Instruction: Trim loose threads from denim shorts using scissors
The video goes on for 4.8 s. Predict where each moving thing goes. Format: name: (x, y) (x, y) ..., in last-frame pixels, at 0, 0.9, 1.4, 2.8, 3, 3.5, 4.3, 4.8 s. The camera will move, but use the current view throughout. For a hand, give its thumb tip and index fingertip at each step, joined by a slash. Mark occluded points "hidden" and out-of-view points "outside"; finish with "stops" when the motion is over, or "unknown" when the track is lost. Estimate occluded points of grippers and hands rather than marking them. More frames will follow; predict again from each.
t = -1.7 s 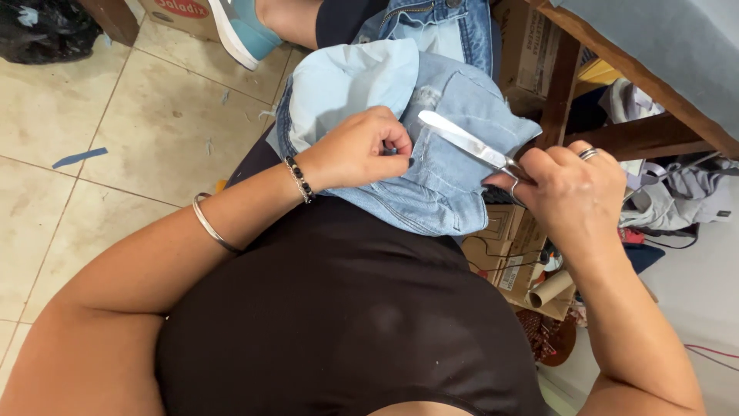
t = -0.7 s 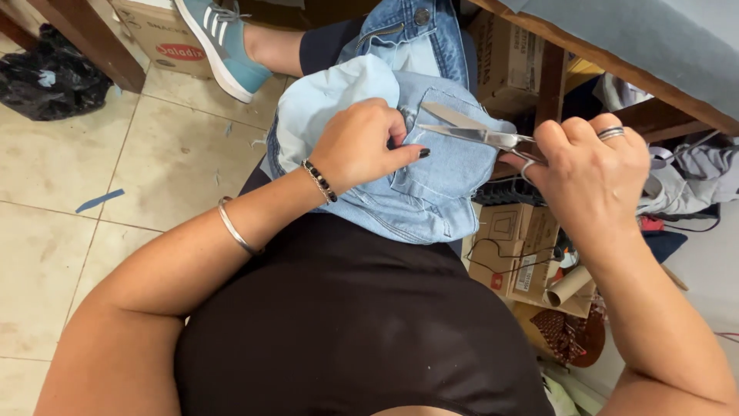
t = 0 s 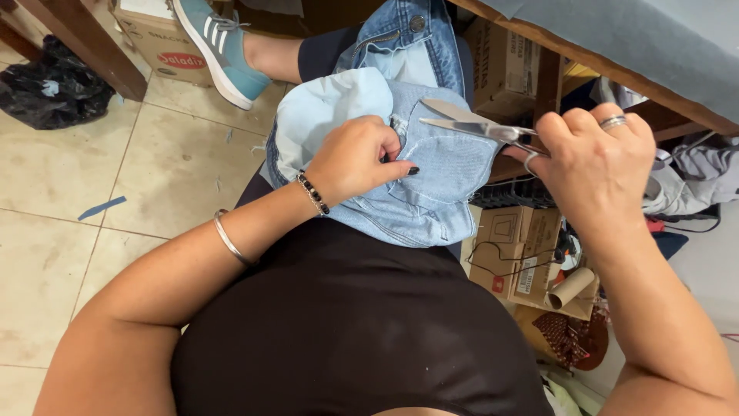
light blue denim shorts: (381, 139) (387, 147) (396, 147) (410, 147) (408, 146) (412, 144) (440, 150) (455, 156)
silver metal scissors: (497, 132) (492, 114) (516, 123) (515, 220) (507, 217) (596, 201) (514, 224) (562, 184)
left hand: (412, 168)/(385, 168) (424, 124)/(421, 119) (443, 118)/(434, 105) (479, 119)/(480, 129) (476, 119)/(477, 127) (474, 121)/(469, 129) (511, 134)/(500, 150) (531, 125)/(515, 136)
right hand: (502, 143)/(560, 147) (475, 146)/(494, 131) (479, 143)/(485, 144) (563, 241)/(501, 274) (555, 236)/(498, 270) (625, 243)/(548, 247) (559, 248)/(498, 273) (502, 199)/(495, 180)

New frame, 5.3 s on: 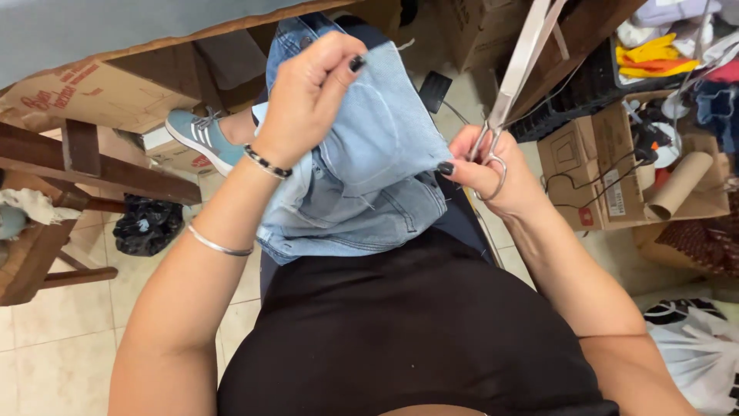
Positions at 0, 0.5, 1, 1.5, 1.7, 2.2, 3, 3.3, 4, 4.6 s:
light blue denim shorts: (346, 156) (335, 157) (326, 158) (315, 163) (315, 162) (316, 162) (307, 167) stops
silver metal scissors: (501, 111) (490, 133) (441, 192) (452, 182) (447, 191) (441, 169) (436, 164) (433, 159) (424, 140) (432, 141)
left hand: (356, 58)/(365, 62) (389, 112)/(392, 103) (370, 102)/(370, 100) (359, 99)/(361, 96) (361, 96)/(363, 92) (374, 98)/(360, 106) (366, 121)/(353, 117) (366, 117)/(352, 110) (367, 118)/(357, 116) (366, 115)/(354, 116)
right hand: (444, 166)/(452, 162) (464, 175)/(470, 177) (429, 220)/(455, 213) (451, 228)/(460, 205) (435, 244)/(451, 188) (432, 218)/(461, 201) (428, 210)/(465, 198) (426, 209)/(458, 195) (419, 193)/(451, 184) (428, 189)/(455, 189)

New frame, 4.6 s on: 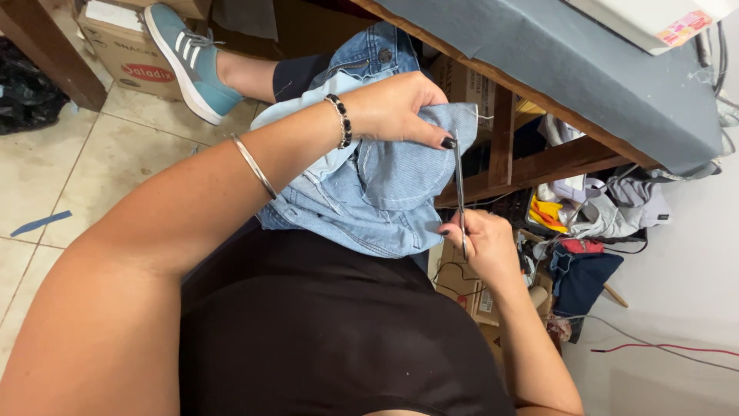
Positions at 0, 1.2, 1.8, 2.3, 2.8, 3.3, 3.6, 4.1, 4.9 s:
silver metal scissors: (460, 191) (461, 170) (469, 157) (479, 162) (515, 111) (547, 128) (539, 171) (506, 208) (506, 240)
small denim scrap: hidden hidden (479, 128) (502, 130) hidden hidden hidden hidden hidden
left hand: (449, 144)/(436, 139) (454, 126)/(451, 124) (451, 71)/(466, 79) (509, 110)/(503, 120) (428, 16)/(436, 3) (412, 141)/(415, 125) (405, 161)/(415, 165) (401, 176)/(416, 156) (406, 174)/(432, 172)
right hand: (441, 226)/(453, 236) (440, 200)/(455, 211) (453, 196)/(480, 200) (459, 199)/(484, 204) (468, 142)/(473, 114) (470, 147)/(481, 140) (466, 171)/(478, 160) (459, 193)/(468, 185) (523, 274)/(559, 247)

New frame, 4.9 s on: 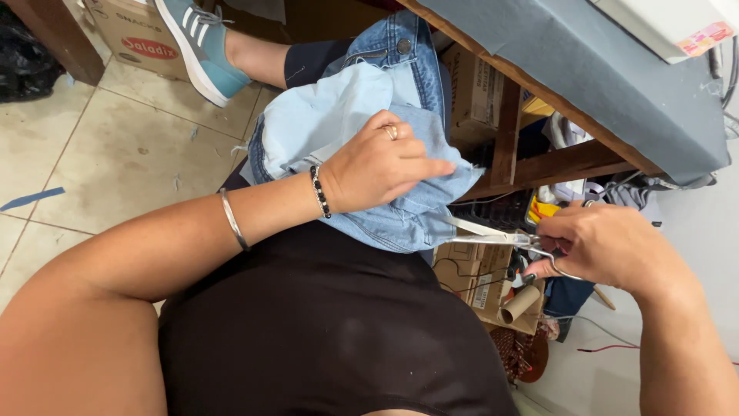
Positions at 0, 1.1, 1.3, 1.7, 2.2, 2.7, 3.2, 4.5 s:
light blue denim shorts: (364, 144) (379, 154) (379, 154) (372, 149) (357, 150) (352, 150) (346, 149) (345, 151)
silver metal scissors: (514, 239) (635, 126) (585, 184) (524, 176) (538, 170) (527, 158) (529, 158) (495, 145)
left hand: (422, 168)/(450, 168) (476, 86)/(473, 105) (440, 3)/(437, 28) (424, 144)/(428, 137) (428, 135)/(431, 129) (424, 138)/(432, 131) (424, 134)/(420, 136) (401, 133)/(392, 137)
right hand: (530, 274)/(567, 249) (592, 153)/(591, 166) (569, 210)/(563, 207) (522, 217)/(563, 203) (546, 212)/(593, 191) (532, 198)/(575, 175) (537, 191)/(585, 177) (501, 180)/(552, 159)

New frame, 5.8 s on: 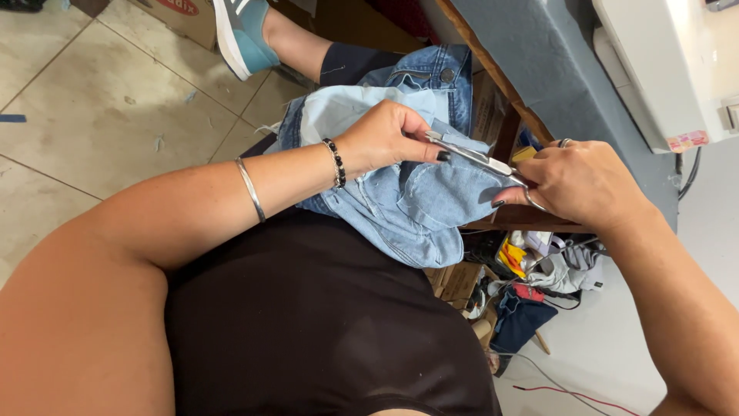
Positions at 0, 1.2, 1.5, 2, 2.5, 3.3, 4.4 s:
light blue denim shorts: (387, 159) (405, 161) (412, 164) (412, 164) (442, 167) (551, 123) (550, 157)
silver metal scissors: (499, 168) (546, 204) (566, 213) (692, 199) hidden hidden hidden
small denim scrap: hidden (398, 62) hidden hidden hidden (226, 149) (226, 149)
left hand: (445, 159)/(437, 154) (434, 68)/(431, 83) (294, 68)/(309, 43) (338, 188)/(329, 162) (369, 182)/(361, 176) outside (452, 198)/(455, 178)
right hand: (499, 200)/(545, 184) (485, 204)/(493, 203) (529, 232)/(532, 231) (676, 224)/(682, 223) (531, 222)/(534, 195) (682, 136)/(698, 127) outside/(702, 121)

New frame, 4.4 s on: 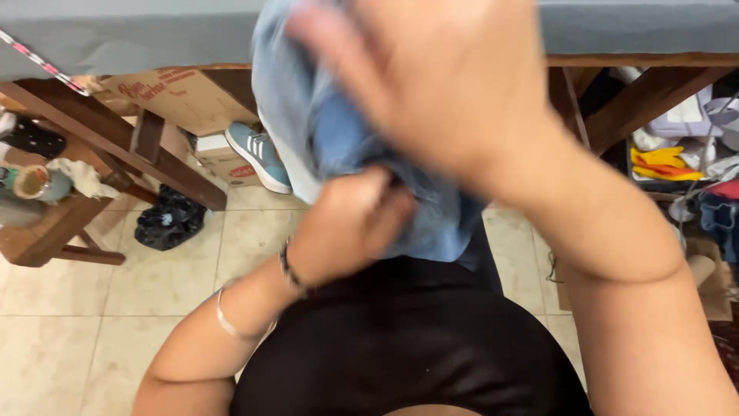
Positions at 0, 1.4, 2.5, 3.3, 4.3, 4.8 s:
light blue denim shorts: (364, 144) (381, 195) (306, 101) (387, 176) (377, 185) (380, 186)
left hand: (383, 203)/(377, 186) (250, 262)/(238, 209) (240, 140)/(229, 120) (319, 154)/(318, 152) (371, 178)/(378, 175) (442, 254)/(452, 238)
right hand: (285, 72)/(294, 104) (276, 88)/(273, 95) (567, 117)/(527, 136) (542, 161)/(510, 164) (529, 199)/(508, 207) (498, 180)/(498, 157)

